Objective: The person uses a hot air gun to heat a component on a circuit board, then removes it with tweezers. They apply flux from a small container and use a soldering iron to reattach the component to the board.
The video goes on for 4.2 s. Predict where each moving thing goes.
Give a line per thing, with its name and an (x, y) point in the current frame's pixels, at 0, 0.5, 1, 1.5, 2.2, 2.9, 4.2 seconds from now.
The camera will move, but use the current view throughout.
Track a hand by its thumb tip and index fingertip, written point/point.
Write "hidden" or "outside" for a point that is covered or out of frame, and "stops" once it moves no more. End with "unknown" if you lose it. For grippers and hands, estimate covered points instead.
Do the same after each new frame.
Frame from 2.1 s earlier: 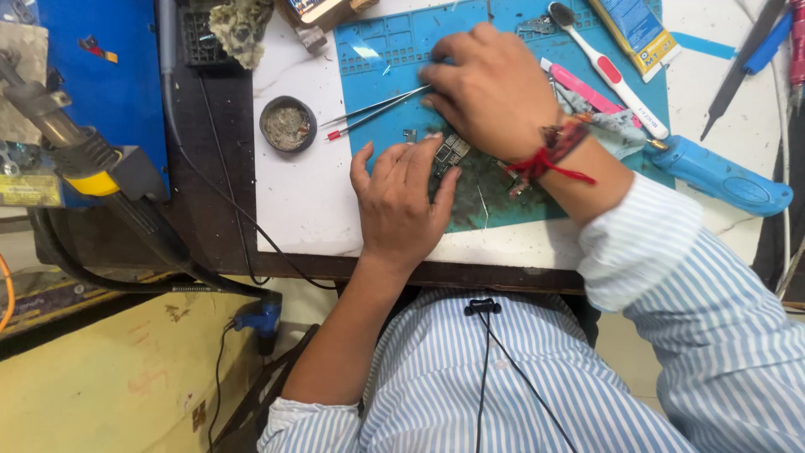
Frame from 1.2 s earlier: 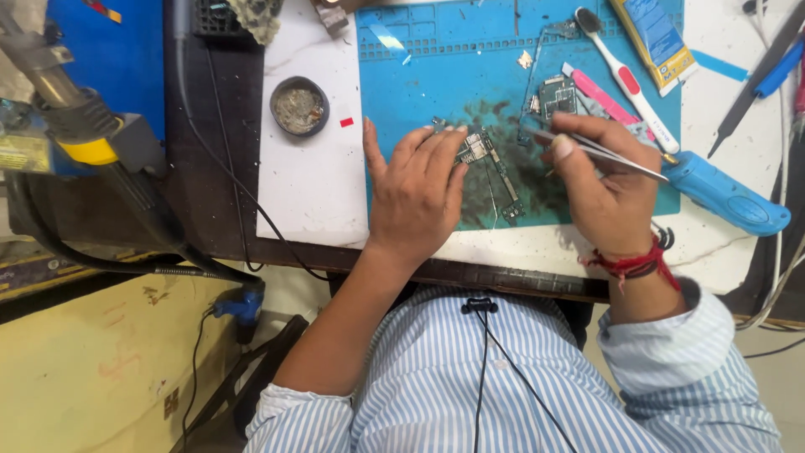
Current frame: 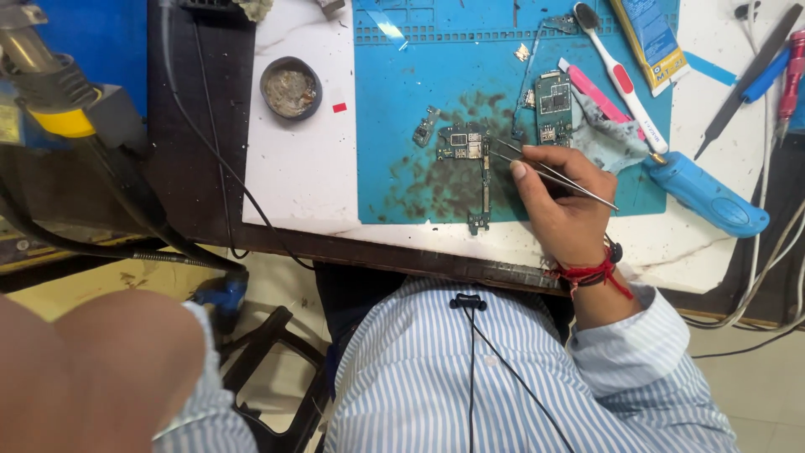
right hand: (517, 164)/(526, 149) (518, 161)/(526, 146) (513, 170)/(522, 154) (505, 156)/(513, 142) (504, 155)/(512, 145) (506, 155)/(514, 145) (513, 162)/(519, 150)

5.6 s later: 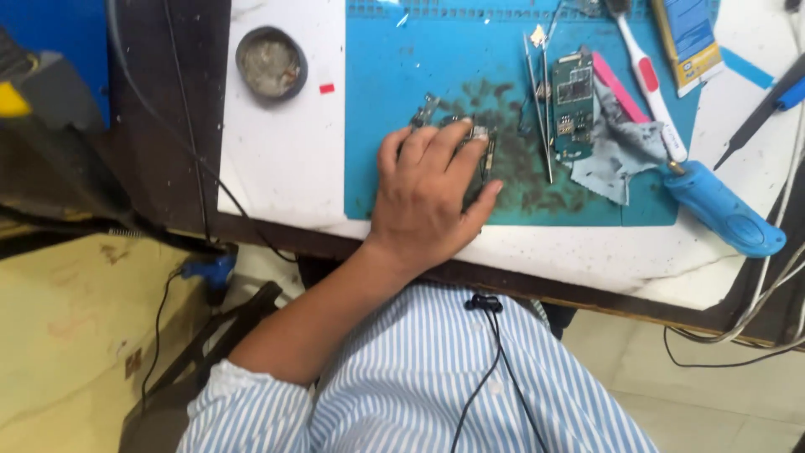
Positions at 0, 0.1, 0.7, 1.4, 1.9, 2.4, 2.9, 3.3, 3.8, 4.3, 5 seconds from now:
metal tweezers: (542, 111) (542, 111) (542, 111) (622, 103) (633, 161) (590, 182) (608, 182) (604, 187) (615, 215) (548, 214) (535, 220)
L-shaped phone circuit board: (482, 138) (486, 135) (505, 127) (508, 148) (505, 139) (501, 136) (499, 149) stops
black hot air gun with yellow collar: (10, 101) (10, 101) hidden hidden hidden hidden hidden (52, 92) (85, 91) (618, 150) (582, 165)
left hand: (496, 186)/(482, 136) (499, 188)/(485, 138) (516, 182)/(501, 130) (491, 186)/(502, 133) (487, 164)/(489, 126) (486, 162)/(487, 145) (336, 209)/(343, 169) (83, 207)/(148, 180) (106, 206)/(186, 173) (430, 319)/(432, 299) (140, 122)/(90, 82)
right hand: (624, 186)/(649, 166) (623, 181)/(648, 161) (655, 171)/(679, 159) (636, 135)/(649, 143) (587, 144)/(597, 126) (553, 160)/(559, 147) (568, 166)/(588, 137) (566, 167)/(586, 140) (579, 180)/(588, 149) (528, 198)/(527, 151) (503, 209)/(513, 157)

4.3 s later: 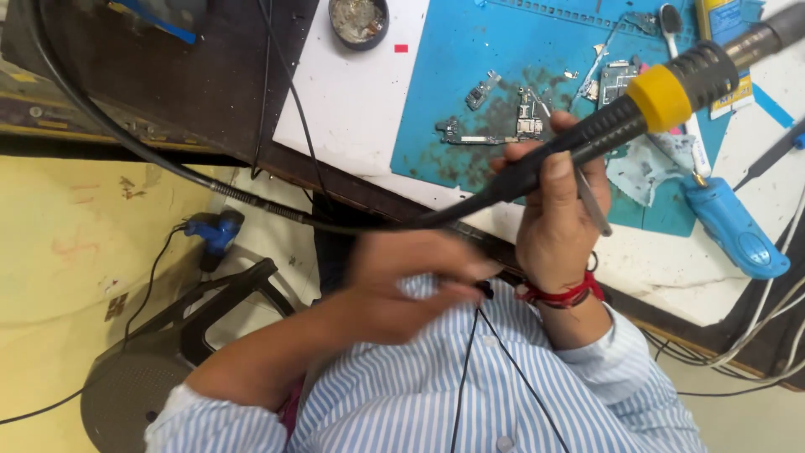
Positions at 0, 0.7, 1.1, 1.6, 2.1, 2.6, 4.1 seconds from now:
metal tweezers: (576, 170) (554, 183) (553, 169) (589, 222) (618, 187) (616, 188) (604, 185)
black hot air gun with yellow collar: (657, 101) (612, 120) (623, 92) (502, 35) (518, 63) (559, 47) (575, 38)
left hand: (449, 269)/(451, 252) (153, 55)/(107, 4) (456, 319)/(456, 292) (379, 171)/(342, 100) (516, 21)/(485, 30) outside outside
right hand: (554, 159)/(551, 122) (524, 175)/(532, 132) (508, 161)/(524, 111) (576, 177)/(574, 127) (577, 177)/(616, 144) (599, 185)/(643, 143) (584, 159)/(608, 133)

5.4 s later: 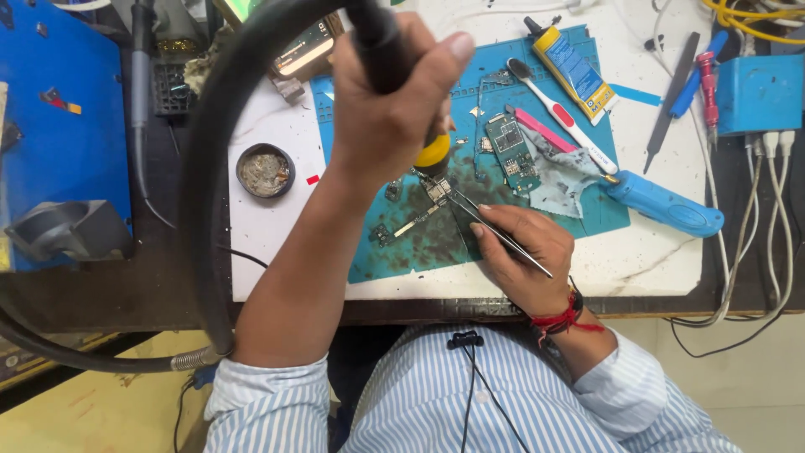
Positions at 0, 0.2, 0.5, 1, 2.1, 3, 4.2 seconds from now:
black hot air gun with yellow collar: (430, 147) (442, 151) (440, 145) (448, 148) (446, 163) (445, 163) (431, 165)
left hand: (455, 50)/(427, 94) (487, 64)/(449, 104) (471, 64)/(437, 105) (474, 74)/(443, 112) (469, 87)/(442, 125) (465, 85)/(442, 119) (447, 89)/(449, 122)

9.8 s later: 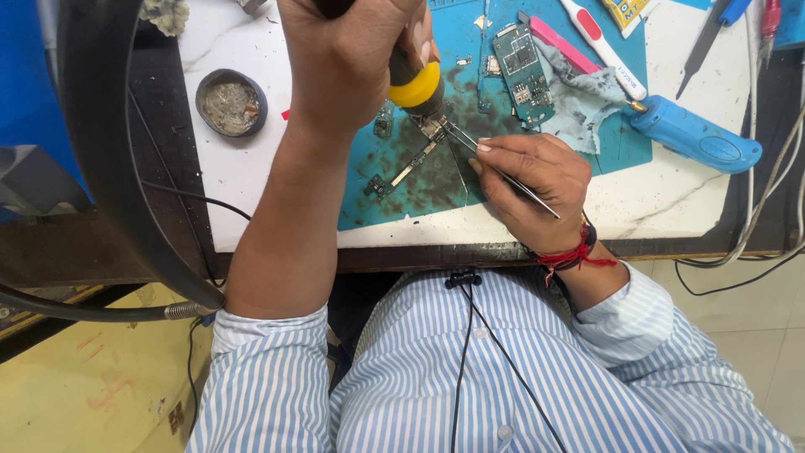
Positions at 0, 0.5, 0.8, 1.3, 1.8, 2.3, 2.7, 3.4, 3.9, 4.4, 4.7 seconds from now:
metal tweezers: (502, 170) (502, 170) (502, 170) (503, 170) (518, 161) (527, 151) (513, 152) (510, 157) (515, 154) (511, 159) (506, 163)
L-shaped phone circuit board: (429, 132) (429, 132) (429, 132) (429, 132) (429, 132) (429, 132) (429, 132) (429, 132) (429, 132) (410, 152) (413, 151)
black hot air gun with yellow collar: (414, 84) (410, 80) (407, 79) (405, 79) (408, 76) (318, 168) (30, 282) (17, 172) outside hidden hidden
left hand: outside/(411, 36) outside/(405, 32) outside/(399, 32) outside/(396, 33) outside/(373, 39) (87, 244)/(192, 211) (7, 428)/(55, 297) (56, 259)/(108, 219) (361, 223)/(339, 200) (353, 195)/(368, 176) (353, 195)/(359, 175)
right hand: (482, 168)/(485, 150) (482, 167)/(483, 149) (482, 167)/(485, 149) (483, 167)/(485, 149) (494, 156)/(501, 140) (502, 147)/(509, 125) (487, 148)/(495, 125) (486, 156)/(493, 132) (492, 152)/(507, 127) (486, 156)/(496, 136) (480, 159)/(489, 140)

